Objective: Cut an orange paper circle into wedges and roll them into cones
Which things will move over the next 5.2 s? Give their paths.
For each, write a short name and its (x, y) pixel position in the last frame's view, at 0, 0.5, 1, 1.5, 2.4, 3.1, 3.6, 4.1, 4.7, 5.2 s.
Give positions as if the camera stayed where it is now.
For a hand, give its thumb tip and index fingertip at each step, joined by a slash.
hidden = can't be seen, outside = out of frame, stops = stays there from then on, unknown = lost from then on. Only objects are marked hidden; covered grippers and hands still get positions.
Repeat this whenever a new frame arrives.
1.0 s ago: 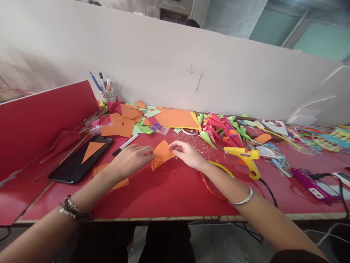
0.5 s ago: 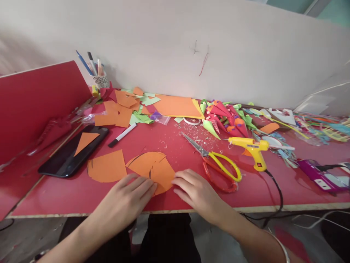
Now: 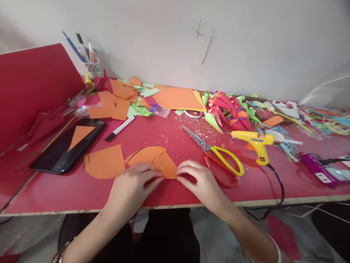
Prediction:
left hand: (159, 176)/(159, 177) (156, 171)/(153, 178) (160, 173)/(155, 173) (158, 168)/(152, 173) (156, 166)/(146, 176) (155, 167)/(146, 176) (155, 168)/(147, 176) (156, 168)/(147, 176) (155, 170)/(146, 176) (152, 171)/(147, 177)
right hand: (178, 176)/(175, 177) (179, 172)/(177, 175) (179, 171)/(178, 173) (179, 171)/(179, 173) (181, 167)/(178, 171) (179, 169)/(178, 173) (181, 169)/(178, 169) (181, 170)/(177, 166) (165, 171)/(175, 171) (177, 170)/(177, 171)

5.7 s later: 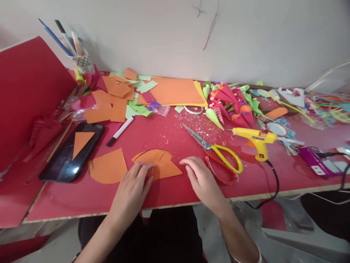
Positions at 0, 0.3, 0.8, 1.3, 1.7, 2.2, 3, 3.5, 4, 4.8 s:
orange paper wedge: (166, 168) (164, 167) (155, 172) (160, 173) (159, 169) (155, 170) (158, 169) (159, 170) (161, 171) (162, 170)
left hand: (150, 176)/(155, 168) (149, 176)/(153, 164) (145, 170)/(155, 166) (151, 185)/(157, 183) (155, 186)/(155, 180) (149, 179)/(143, 185) (140, 182)/(152, 175) (149, 201)/(152, 184) (148, 202)/(153, 183) (155, 192)/(164, 177)
right hand: (187, 169)/(178, 165) (173, 175)/(171, 170) (160, 176)/(159, 165) (171, 180)/(162, 178) (163, 179)/(163, 180) (160, 176)/(164, 180) (159, 174)/(163, 172) (157, 177)/(162, 170) (175, 174)/(170, 167) (168, 175)/(168, 179)

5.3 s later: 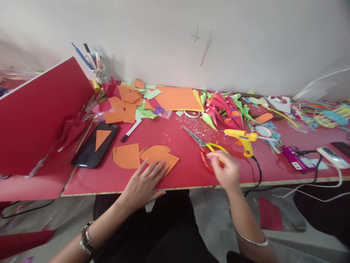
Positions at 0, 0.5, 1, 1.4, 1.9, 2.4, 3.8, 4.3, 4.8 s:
yellow hot glue gun: (244, 139) (242, 137) (201, 153) (190, 160) (187, 162) (189, 160) (200, 148) (244, 140) (247, 144)
left hand: (166, 192)/(170, 168) (161, 176)/(169, 169) (158, 176)/(166, 166) (157, 176)/(166, 165) (157, 176)/(166, 166) (157, 176)/(166, 165) (157, 176)/(166, 166) (154, 175)/(165, 166) (153, 175)/(163, 163)
right hand: (216, 157)/(209, 157) (239, 145)/(243, 141) (195, 164)/(203, 156) (193, 166)/(195, 159) (195, 166)/(192, 158) (199, 165)/(193, 158) (208, 154)/(207, 150) (237, 146)/(241, 145) (241, 151)/(249, 148)

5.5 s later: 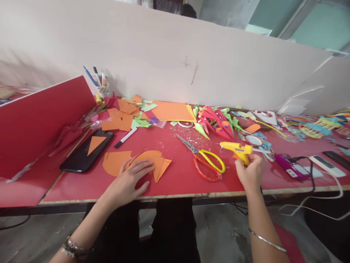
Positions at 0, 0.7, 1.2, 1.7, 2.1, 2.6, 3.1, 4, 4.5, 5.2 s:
orange paper wedge: (161, 168) (157, 175) (154, 177) (157, 171) (155, 170) (155, 171) (155, 171) (153, 173) (156, 167) (154, 170)
left hand: (145, 181)/(155, 169) (148, 193)/(153, 177) (154, 189)/(153, 179) (153, 178)/(150, 179) (146, 179)/(148, 164) (137, 191)/(143, 177) (145, 180)/(150, 165) (148, 181)/(148, 160) (144, 184)/(151, 176) (138, 183)/(142, 184)
right hand: (237, 160)/(247, 156) (174, 189)/(167, 170) (160, 179)/(158, 176) (155, 177)/(156, 169) (156, 173)/(153, 156) (158, 170)/(158, 153) (160, 170)/(161, 161) (159, 170)/(159, 169) (160, 180)/(155, 175) (159, 180)/(153, 176)

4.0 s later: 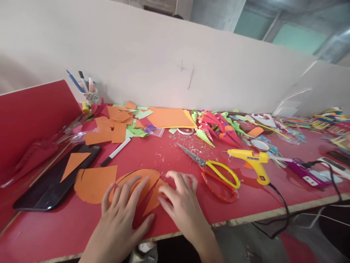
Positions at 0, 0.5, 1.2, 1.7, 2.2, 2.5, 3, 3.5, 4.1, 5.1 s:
orange paper wedge: (155, 197) (157, 189) (156, 194) (156, 194) (158, 193) (157, 193) (158, 194) (154, 198) (183, 206) (177, 205)
left hand: (148, 209)/(147, 180) (143, 215)/(152, 202) (134, 218)/(140, 218) (136, 220)/(142, 217) (140, 220)/(149, 212) (138, 221)/(149, 217) (134, 215)/(134, 209) (123, 206)/(121, 207) (158, 208)/(157, 187) (156, 210)/(146, 237)
right hand: (161, 193)/(162, 192) (164, 209)/(157, 201) (164, 208)/(154, 203) (164, 209)/(153, 204) (169, 201)/(159, 192) (171, 195)/(163, 183) (171, 197)/(164, 179) (161, 220)/(155, 188) (181, 196)/(175, 214) (181, 199)/(199, 208)

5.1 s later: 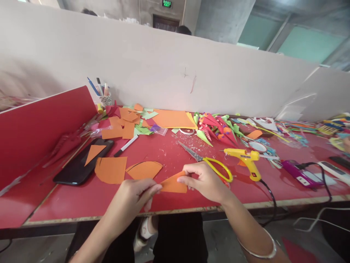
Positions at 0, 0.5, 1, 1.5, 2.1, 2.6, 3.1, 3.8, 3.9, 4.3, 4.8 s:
orange paper wedge: (173, 184) (167, 189) (162, 184) (159, 185) (162, 183) (165, 191) (165, 193) (158, 174) (158, 173) (166, 185) (167, 189)
left hand: (157, 187)/(149, 205) (161, 194)/(147, 209) (153, 190)/(143, 210) (158, 188)/(154, 190) (161, 190)/(157, 187) (157, 195)/(162, 188) (160, 195)/(163, 188) (149, 176)/(150, 189) (150, 176)/(151, 189) (158, 189)/(158, 194) (156, 206)/(148, 219)
right hand: (177, 178)/(190, 187) (166, 194)/(181, 197) (170, 175)/(179, 189) (166, 179)/(166, 183) (171, 182)/(166, 181) (162, 186)/(167, 187) (159, 188)/(168, 187) (171, 172)/(171, 171) (169, 178)/(165, 174) (163, 201)/(154, 171) (166, 204)/(155, 173)

